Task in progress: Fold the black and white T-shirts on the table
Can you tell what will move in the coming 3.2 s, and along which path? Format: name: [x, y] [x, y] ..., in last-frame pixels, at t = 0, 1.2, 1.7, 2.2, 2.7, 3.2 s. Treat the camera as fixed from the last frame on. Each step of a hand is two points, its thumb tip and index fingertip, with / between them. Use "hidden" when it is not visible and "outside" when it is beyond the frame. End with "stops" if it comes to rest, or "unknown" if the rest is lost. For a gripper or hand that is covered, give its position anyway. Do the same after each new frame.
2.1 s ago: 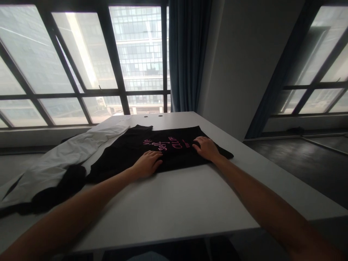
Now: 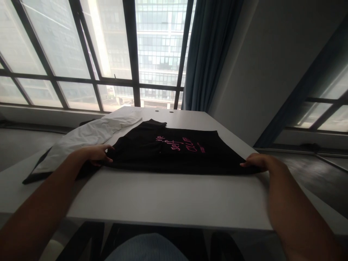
left hand: [112, 161]/[113, 151] [145, 139]/[142, 135] [139, 136]/[136, 133] unknown

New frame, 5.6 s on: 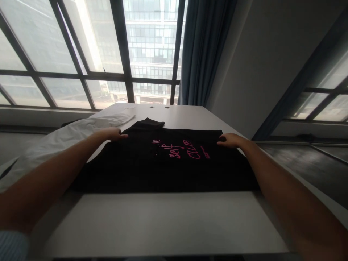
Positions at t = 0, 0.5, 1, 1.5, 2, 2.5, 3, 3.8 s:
black T-shirt with pink lettering: [170, 158] [175, 153] [173, 148] [173, 176] [172, 174] [172, 173] [175, 172] [171, 170]
left hand: [129, 136]/[121, 136] [145, 121]/[139, 121] [139, 106]/[137, 103] [116, 167]/[131, 155] [123, 158]/[124, 158] [117, 153]/[108, 160] [122, 157]/[120, 156] [122, 150]/[122, 143]
right hand: [217, 143]/[218, 140] [209, 137]/[209, 131] [214, 137]/[214, 135] [230, 150]/[225, 147] [232, 148]/[226, 145] [236, 150]/[228, 148] [243, 153]/[236, 149] [218, 145]/[215, 141]

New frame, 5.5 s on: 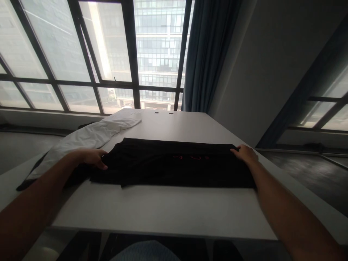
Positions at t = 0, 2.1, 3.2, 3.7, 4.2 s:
left hand: [108, 167]/[110, 159] [107, 173]/[113, 163] [161, 185]/[167, 170] [137, 163]/[139, 156] unknown

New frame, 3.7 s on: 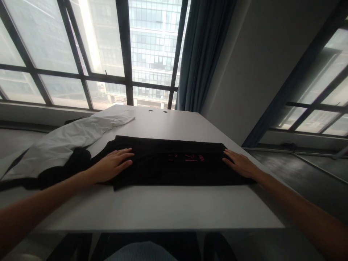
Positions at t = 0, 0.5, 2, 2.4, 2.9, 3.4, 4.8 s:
black T-shirt with pink lettering: [171, 162] [168, 162] [160, 150] [166, 134] [180, 144] [180, 144] [167, 151]
right hand: [221, 158]/[220, 152] [166, 144]/[167, 142] [139, 130]/[139, 128] [169, 103]/[174, 102] [193, 139]/[197, 143] [200, 153]/[202, 142] [196, 169]/[186, 171]

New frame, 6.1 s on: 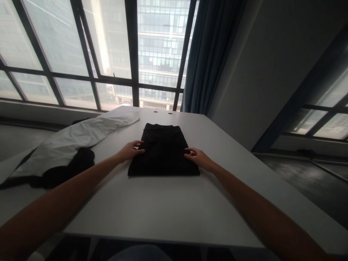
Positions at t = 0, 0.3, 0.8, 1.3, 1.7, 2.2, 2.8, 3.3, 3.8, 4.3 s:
black T-shirt with pink lettering: [164, 150] [164, 150] [165, 150] [164, 149] [165, 150] [169, 149] [167, 178] [164, 149] stops
left hand: [147, 152]/[144, 144] [144, 140]/[143, 135] [143, 148]/[142, 141] [143, 147]/[143, 140] [150, 143]/[145, 141] [130, 147]/[134, 131] [126, 200]/[135, 198] [146, 137]/[142, 130] [154, 176]/[159, 161] [137, 172]/[142, 170]
right hand: [184, 155]/[184, 150] [185, 151]/[183, 147] [186, 156]/[186, 151] [184, 154]/[183, 145] [179, 144]/[182, 138] [213, 149]/[200, 135] [225, 205]/[209, 193] [185, 140]/[187, 131] [183, 160]/[184, 153] [196, 177]/[193, 168]

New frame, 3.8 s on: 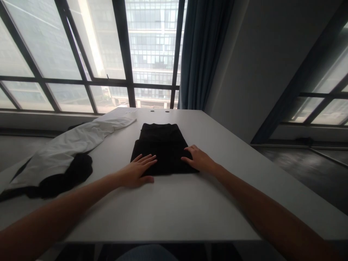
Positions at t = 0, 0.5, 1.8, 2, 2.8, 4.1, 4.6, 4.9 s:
black T-shirt with pink lettering: [163, 149] [163, 150] [163, 164] [163, 165] [164, 164] [164, 164] [164, 164] [165, 180]
left hand: [153, 177]/[158, 161] [136, 174]/[141, 171] [138, 158]/[133, 158] [137, 152]/[132, 150] [149, 167]/[151, 155] [128, 171]/[135, 166] [134, 168]/[142, 169] [127, 175]/[132, 176]
right hand: [182, 158]/[183, 151] [195, 174]/[192, 166] [185, 156]/[186, 153] [186, 153]/[186, 151] [175, 161]/[173, 152] [199, 161]/[187, 155] [198, 167]/[187, 169] [201, 172]/[197, 173]

